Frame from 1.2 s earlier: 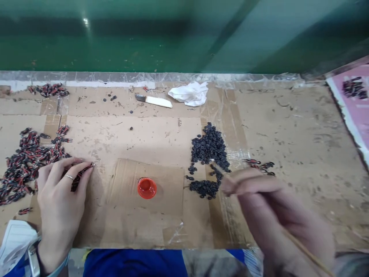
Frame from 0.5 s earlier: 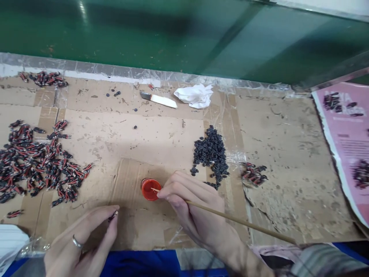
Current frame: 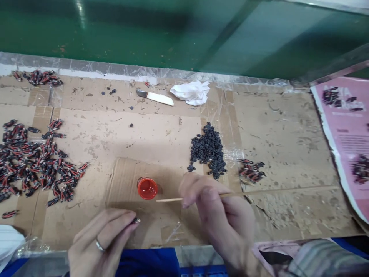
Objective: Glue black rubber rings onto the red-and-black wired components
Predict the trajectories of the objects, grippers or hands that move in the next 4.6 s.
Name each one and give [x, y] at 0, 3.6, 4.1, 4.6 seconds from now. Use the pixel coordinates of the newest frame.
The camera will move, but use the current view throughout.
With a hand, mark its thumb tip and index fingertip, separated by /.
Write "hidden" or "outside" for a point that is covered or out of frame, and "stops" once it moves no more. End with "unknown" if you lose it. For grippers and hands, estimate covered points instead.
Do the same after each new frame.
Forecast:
thin wooden glue stick: [199, 197] hidden [206, 237] [336, 247]
red-and-black wired component: [135, 221] [165, 222] [167, 233] hidden
left hand: [141, 233]/[142, 221] [165, 243]/[169, 227] unknown

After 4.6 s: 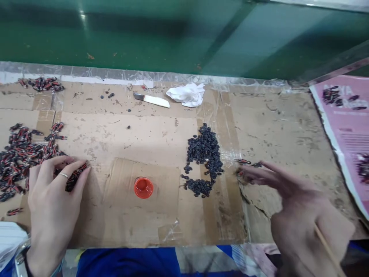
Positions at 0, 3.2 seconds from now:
thin wooden glue stick: [324, 243] [211, 191]
right hand: [304, 184]/[253, 164] [188, 181]/[185, 180]

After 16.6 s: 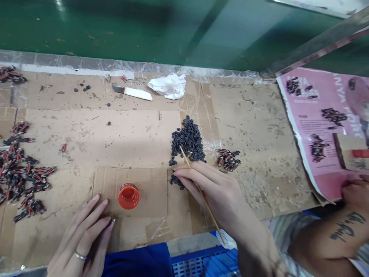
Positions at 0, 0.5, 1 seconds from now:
red-and-black wired component: hidden [117, 241] [137, 247]

